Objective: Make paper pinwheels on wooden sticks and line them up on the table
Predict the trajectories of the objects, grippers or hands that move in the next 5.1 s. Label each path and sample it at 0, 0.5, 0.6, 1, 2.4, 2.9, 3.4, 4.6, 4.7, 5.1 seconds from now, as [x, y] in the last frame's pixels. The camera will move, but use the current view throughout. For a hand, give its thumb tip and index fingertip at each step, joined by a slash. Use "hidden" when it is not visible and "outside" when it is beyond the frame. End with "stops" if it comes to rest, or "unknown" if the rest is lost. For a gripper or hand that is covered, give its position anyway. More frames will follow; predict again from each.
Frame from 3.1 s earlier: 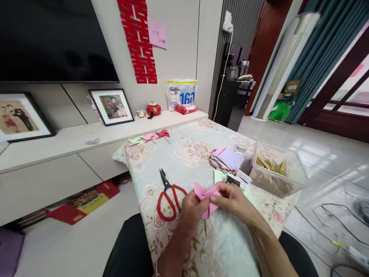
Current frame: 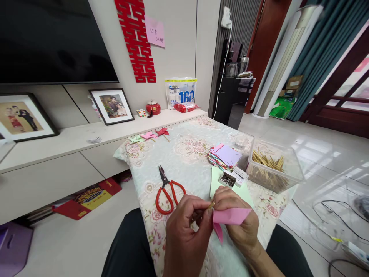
pink paper pinwheel on a wooden stick: [225, 219] [225, 220] [225, 220] [224, 219] [219, 219] [217, 218] [215, 218] stops
left hand: [213, 210]/[213, 209] [212, 210]/[214, 210] [213, 211]/[214, 210] [210, 209]/[213, 213] [209, 207]/[211, 214] [207, 205]/[209, 216] [207, 205]/[208, 217] stops

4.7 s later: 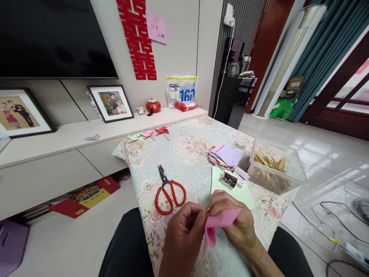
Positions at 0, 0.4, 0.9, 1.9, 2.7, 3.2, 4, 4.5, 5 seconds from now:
pink paper pinwheel on a wooden stick: [217, 222] [216, 222] [218, 221] [215, 217] [214, 217] [213, 216] [212, 220] [203, 208] [205, 195]
left hand: [207, 208]/[207, 220] [207, 209]/[208, 220] [205, 212]/[208, 219] [203, 213]/[207, 219] [202, 213]/[208, 222] [201, 216]/[207, 222] [200, 224]/[208, 227] [198, 219]/[198, 222] [210, 206]/[210, 214]
right hand: [215, 215]/[210, 219] [215, 214]/[210, 219] [216, 212]/[210, 217] [212, 212]/[207, 207] [212, 211]/[206, 210] [213, 208]/[205, 210] [212, 215]/[212, 218] [207, 206]/[206, 203] [221, 190]/[215, 179]

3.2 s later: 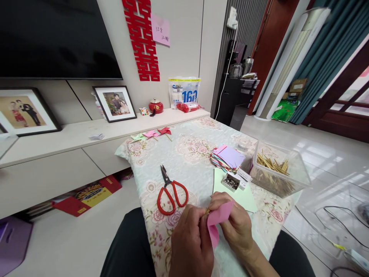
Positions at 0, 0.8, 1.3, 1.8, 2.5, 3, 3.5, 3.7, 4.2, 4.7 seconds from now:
pink paper pinwheel on a wooden stick: [216, 218] [215, 221] [206, 209] [207, 196] [210, 199] [210, 200] [209, 199] [211, 201] [214, 201] [206, 193]
left hand: [204, 217]/[210, 224] [203, 225]/[211, 228] [201, 221]/[200, 223] [212, 208]/[212, 216] [214, 210]/[213, 221] [214, 210]/[210, 219] [213, 209]/[210, 217] [213, 209]/[213, 208] [215, 211]/[216, 202] [211, 203]/[209, 207]
right hand: [216, 210]/[208, 211] [215, 216]/[215, 220] [210, 207]/[209, 205] [224, 191]/[217, 181] [221, 191]/[212, 187] [221, 191]/[212, 187] [225, 191]/[214, 184] [220, 194]/[215, 188] [214, 196]/[216, 199] [221, 191]/[219, 185]

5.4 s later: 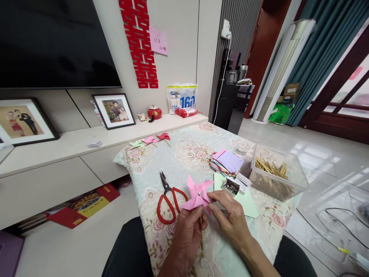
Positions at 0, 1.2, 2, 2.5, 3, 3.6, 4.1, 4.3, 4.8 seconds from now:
pink paper pinwheel on a wooden stick: [198, 195] [189, 161] [175, 132] hidden hidden [175, 133] stops
left hand: [205, 206]/[204, 206] [183, 190]/[181, 182] [168, 171]/[168, 166] [168, 170]/[168, 166] [168, 170]/[169, 166] [165, 166]/[167, 163] [184, 179]/[183, 173] [207, 174]/[205, 168] [209, 180]/[211, 175]
right hand: [211, 204]/[207, 196] [197, 189]/[201, 198] [181, 143]/[184, 142] unknown

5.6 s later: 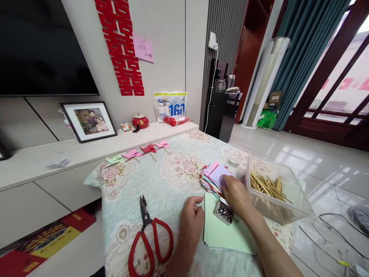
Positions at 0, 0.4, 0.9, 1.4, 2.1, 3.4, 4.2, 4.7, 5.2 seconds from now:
lavender paper square with slits: [220, 175] [220, 176] [219, 174] [218, 173] [218, 172] [236, 163] [188, 200] [191, 211] [191, 223]
left hand: [200, 209]/[202, 201] [201, 208]/[203, 201] [202, 208]/[203, 201] [204, 209]/[205, 201] [209, 205]/[209, 186] [208, 203]/[213, 189] [188, 201]/[186, 192] [191, 217]/[188, 206] [188, 233]/[168, 199]
right hand: [225, 186]/[221, 181] [226, 185]/[221, 181] [228, 183]/[221, 174] [229, 178]/[222, 167] [228, 176]/[221, 169] [249, 169]/[246, 161] [204, 192]/[195, 190] [198, 214]/[195, 199] [201, 221]/[195, 206]

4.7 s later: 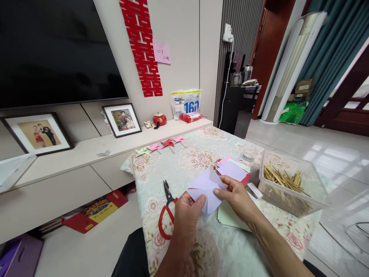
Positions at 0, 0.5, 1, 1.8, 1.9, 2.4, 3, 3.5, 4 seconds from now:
lavender paper square with slits: [206, 191] [207, 199] [204, 199] [200, 196] [200, 196] [199, 196] [201, 201] [204, 203] [204, 206]
left hand: [207, 194]/[204, 188] [204, 205]/[187, 180] [199, 207]/[198, 195] [195, 205]/[190, 196] [194, 205]/[189, 196] [193, 204]/[190, 197] [191, 205]/[191, 203] [191, 205]/[191, 208] [195, 207]/[189, 208]
right hand: [213, 191]/[210, 181] [215, 196]/[210, 187] [214, 198]/[210, 180] [212, 200]/[209, 189] [211, 200]/[208, 189] [213, 195]/[210, 194] [214, 195]/[214, 197] [216, 196]/[216, 198] [217, 197]/[217, 199]

